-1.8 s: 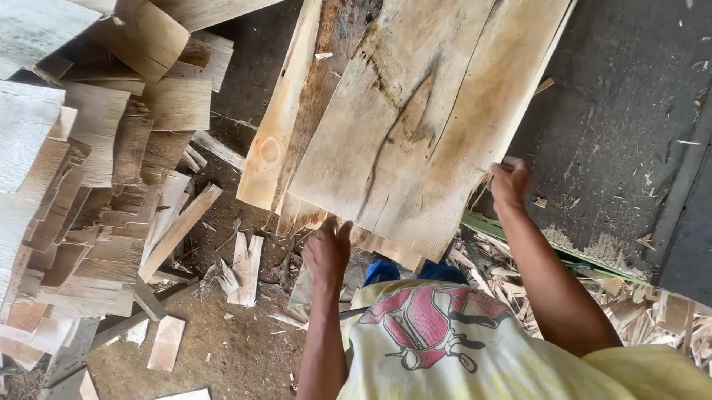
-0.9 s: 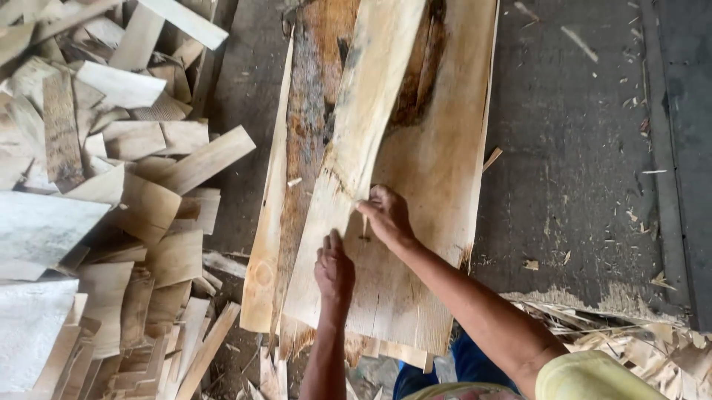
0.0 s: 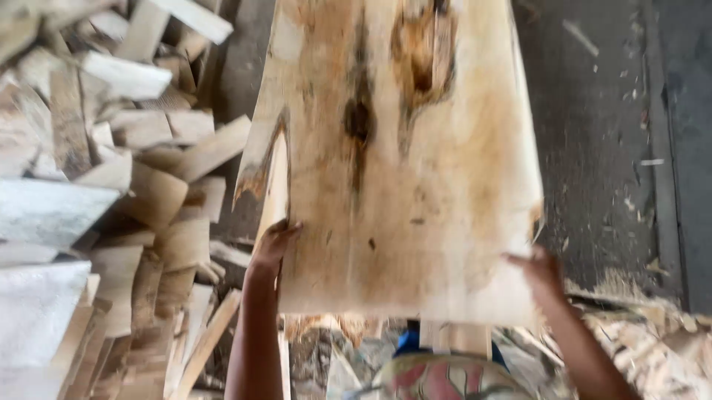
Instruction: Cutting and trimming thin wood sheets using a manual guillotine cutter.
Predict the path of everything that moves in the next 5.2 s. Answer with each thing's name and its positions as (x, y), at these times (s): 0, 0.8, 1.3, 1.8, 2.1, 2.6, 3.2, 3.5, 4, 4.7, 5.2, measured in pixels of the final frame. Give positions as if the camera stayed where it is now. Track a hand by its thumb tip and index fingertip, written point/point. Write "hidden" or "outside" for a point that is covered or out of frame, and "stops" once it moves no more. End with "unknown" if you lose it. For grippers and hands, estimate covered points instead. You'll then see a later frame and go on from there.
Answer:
wide veneer sheet with a dark knot hole: (400, 139) (438, 169) (435, 171) (438, 186) (473, 190) (475, 183) (473, 166) (485, 165) (487, 159) (505, 183) (596, 186)
forked veneer strip with a black knot: hidden hidden hidden hidden (340, 198) (302, 191) (295, 187) (319, 196) stops
left hand: (300, 223)/(302, 221) (374, 250)/(372, 248) (375, 261)/(373, 256) (366, 256)/(364, 256) (356, 260)/(353, 260) (306, 271)/(304, 268) (312, 294)/(290, 290) (406, 307)/(401, 301) (448, 294)/(439, 284) (435, 331)/(406, 314) (464, 317)/(450, 304)
right hand: (503, 256)/(531, 245) (405, 206)/(405, 180) (405, 219)/(400, 193) (392, 225)/(406, 187) (396, 227)/(407, 188) (403, 234)/(414, 195) (416, 222)/(424, 188) (514, 259)/(530, 231) (588, 276)/(621, 249) (587, 317)/(602, 271) outside

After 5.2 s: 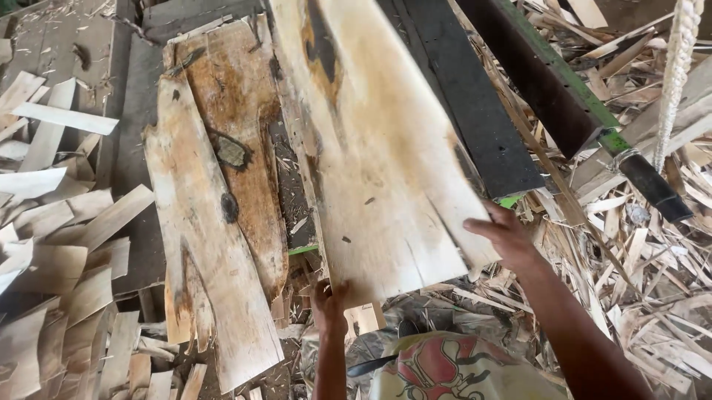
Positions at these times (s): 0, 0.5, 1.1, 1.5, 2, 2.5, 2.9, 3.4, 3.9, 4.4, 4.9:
wide veneer sheet with a dark knot hole: (367, 144) (432, 136) (450, 137) (443, 115) (441, 104) (441, 105) (444, 106) (444, 115) (440, 115) (429, 134) (441, 134)
green guillotine blade arm with black handle: (545, 83) (545, 83) (545, 67) (552, 70) (552, 80) (551, 83) (559, 80) (567, 97) (548, 104) (546, 83) (553, 77)
left hand: (346, 285)/(337, 281) (390, 269)/(387, 257) (438, 282)/(428, 267) (424, 233)/(406, 226) (423, 215)/(409, 209) (419, 211)/(408, 205) (416, 211)/(404, 203) (415, 202)/(405, 196) (411, 207)/(399, 201) (409, 259)/(402, 255) (427, 270)/(424, 268)
right hand: (466, 227)/(464, 198) (517, 247)/(531, 229) (691, 183)/(628, 178) (645, 209)/(638, 164) (640, 209)/(637, 168) (639, 209)/(638, 171) (640, 209)/(646, 174) (649, 212)/(649, 179) (615, 227)/(623, 198) (630, 213)/(602, 213) (545, 230)/(548, 222)

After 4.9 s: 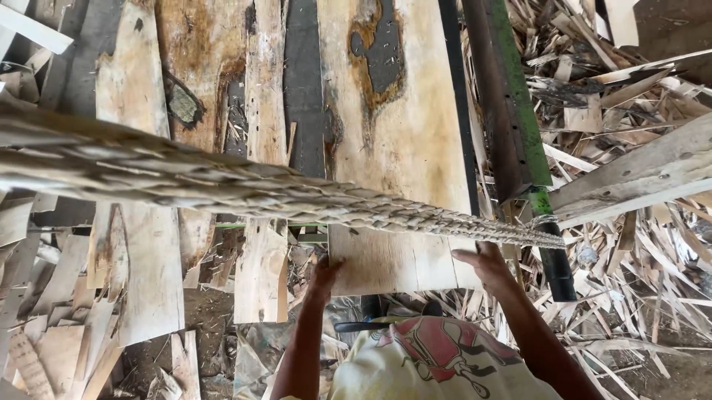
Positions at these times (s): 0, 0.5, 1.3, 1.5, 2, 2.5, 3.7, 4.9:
wide veneer sheet with a dark knot hole: (395, 133) (414, 125) (406, 129) (403, 132) (408, 141) (407, 136) (406, 150) (412, 119)
left hand: (345, 260)/(346, 257) (409, 245)/(416, 247) (377, 243)/(391, 245) (380, 251)/(393, 251) (369, 259)/(375, 254) (360, 259)/(363, 254) (369, 260)/(357, 247) (368, 195)/(361, 181)
right hand: (456, 253)/(467, 246) (438, 244)/(438, 227) (509, 276)/(507, 279) (569, 246)/(542, 243) (529, 270)/(536, 231) (538, 266)/(547, 228) (538, 274)/(542, 241) (516, 271)/(531, 246)

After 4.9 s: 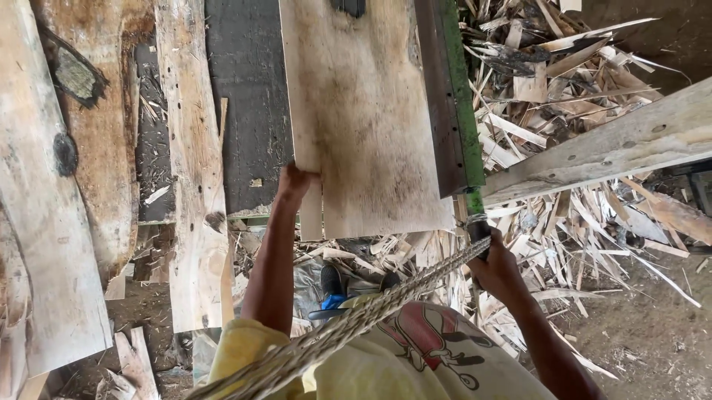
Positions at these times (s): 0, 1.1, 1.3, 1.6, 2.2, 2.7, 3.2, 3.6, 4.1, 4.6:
wide veneer sheet with a dark knot hole: (365, 94) (343, 109) (348, 109) (351, 105) (291, 131) (104, 222) outside outside stops
narrow veneer strip with small holes: (194, 139) (194, 139) (194, 139) (194, 139) (194, 139) (194, 139) (194, 139) (194, 139) (194, 139) (203, 162)
green guillotine blade arm with black handle: (453, 100) (456, 105) (457, 77) stops
left hand: (321, 180)/(312, 164) (303, 207)/(301, 198) (305, 222)/(304, 215) (308, 211)/(303, 205) (260, 243)/(258, 239) (91, 381)/(98, 370) outside (3, 382)/(7, 369) (99, 336)/(91, 326) (212, 305)/(190, 282)
right hand: (472, 257)/(485, 231) (481, 251)/(483, 235) (453, 261)/(447, 259) (414, 260)/(422, 246) (386, 262)/(382, 250) (276, 257)/(270, 243) outside (9, 330)/(14, 314) (202, 289)/(198, 272) (256, 295)/(275, 268)

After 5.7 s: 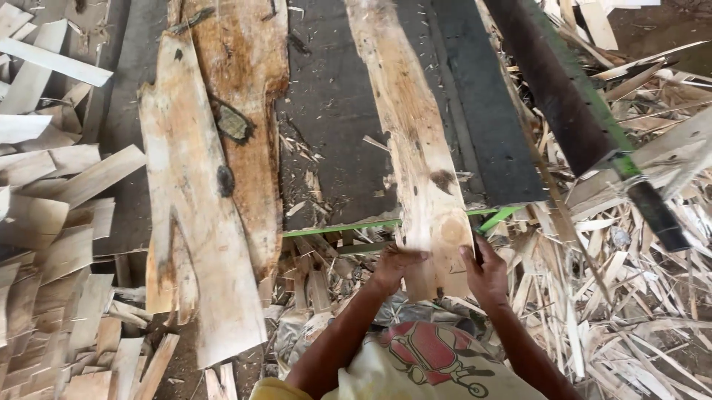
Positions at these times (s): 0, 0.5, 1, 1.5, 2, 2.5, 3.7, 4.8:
narrow veneer strip with small holes: (409, 128) (482, 115) (475, 126) (485, 119) (483, 115) (484, 113) (477, 105) (463, 104)
green guillotine blade arm with black handle: (562, 89) (562, 89) (576, 77) (585, 59) (551, 77) (544, 95) (556, 94) (520, 106)
left hand: (423, 258)/(421, 252) (497, 251)/(494, 247) (486, 250)/(482, 245) (504, 241)/(497, 232) (505, 219)/(491, 214) (501, 197)/(491, 193) (489, 158)/(482, 155) (478, 154)/(469, 156)
right hand: (461, 249)/(469, 231) (526, 236)/(524, 241) (669, 210)/(635, 206) (652, 206)/(646, 186) (607, 222)/(607, 198) (587, 230)/(595, 215) (605, 218)/(607, 203) (556, 233)/(566, 223)

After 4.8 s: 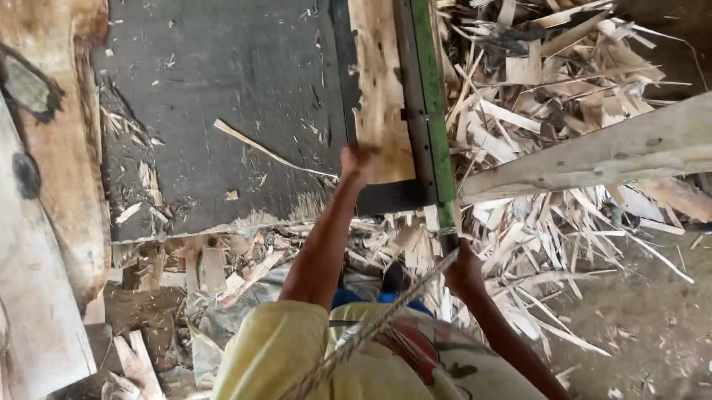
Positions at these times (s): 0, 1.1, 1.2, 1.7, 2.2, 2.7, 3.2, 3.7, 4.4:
narrow veneer strip with small holes: (378, 78) (357, 76) (358, 67) (384, 81) (389, 97) (389, 116) (394, 120) (397, 112) (403, 114)
green guillotine blade arm with black handle: (426, 106) (453, 79) (452, 76) (461, 87) (456, 93) (447, 108) (447, 116) (449, 119) (459, 127)
left hand: (381, 151)/(374, 150) (366, 228)/(353, 198) (357, 219)/(347, 193) (366, 224)/(367, 210) (394, 250)/(385, 233) (400, 268)/(383, 237) (406, 247)/(384, 216) (404, 220)/(382, 190) (401, 196)/(379, 166)
right hand: (440, 261)/(454, 248) (468, 274)/(482, 257) (467, 274)/(481, 255) (466, 273)/(480, 255) (478, 288)/(483, 256) (469, 284)/(473, 272) (471, 282)/(476, 260) (465, 280)/(475, 261) (471, 277)/(486, 262)

